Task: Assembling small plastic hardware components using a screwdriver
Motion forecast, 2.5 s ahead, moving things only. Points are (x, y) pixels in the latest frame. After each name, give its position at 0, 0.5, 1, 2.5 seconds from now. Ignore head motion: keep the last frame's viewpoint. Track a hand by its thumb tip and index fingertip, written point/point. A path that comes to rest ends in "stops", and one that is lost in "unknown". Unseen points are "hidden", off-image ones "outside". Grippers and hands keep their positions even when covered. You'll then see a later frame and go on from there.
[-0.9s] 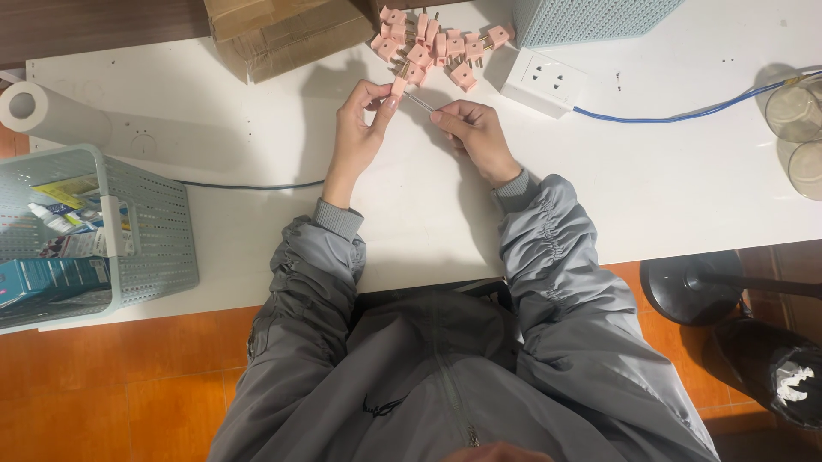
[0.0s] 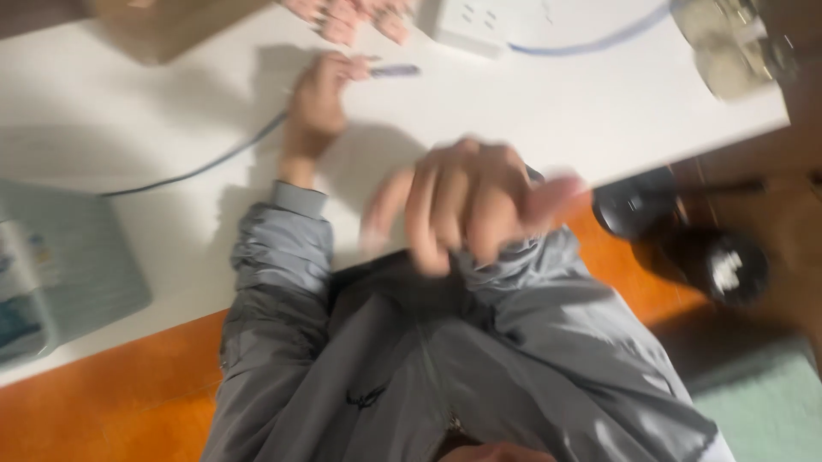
pink two-pin plug: (358, 67) (357, 57) (354, 59) (347, 51)
left hand: (346, 76)/(359, 76) (333, 75)/(343, 64) (330, 74)/(340, 63) (324, 63)/(337, 54)
right hand: (525, 128)/(469, 210) (619, 141)/(518, 230) (661, 113)/(542, 224) (619, 106)/(598, 132)

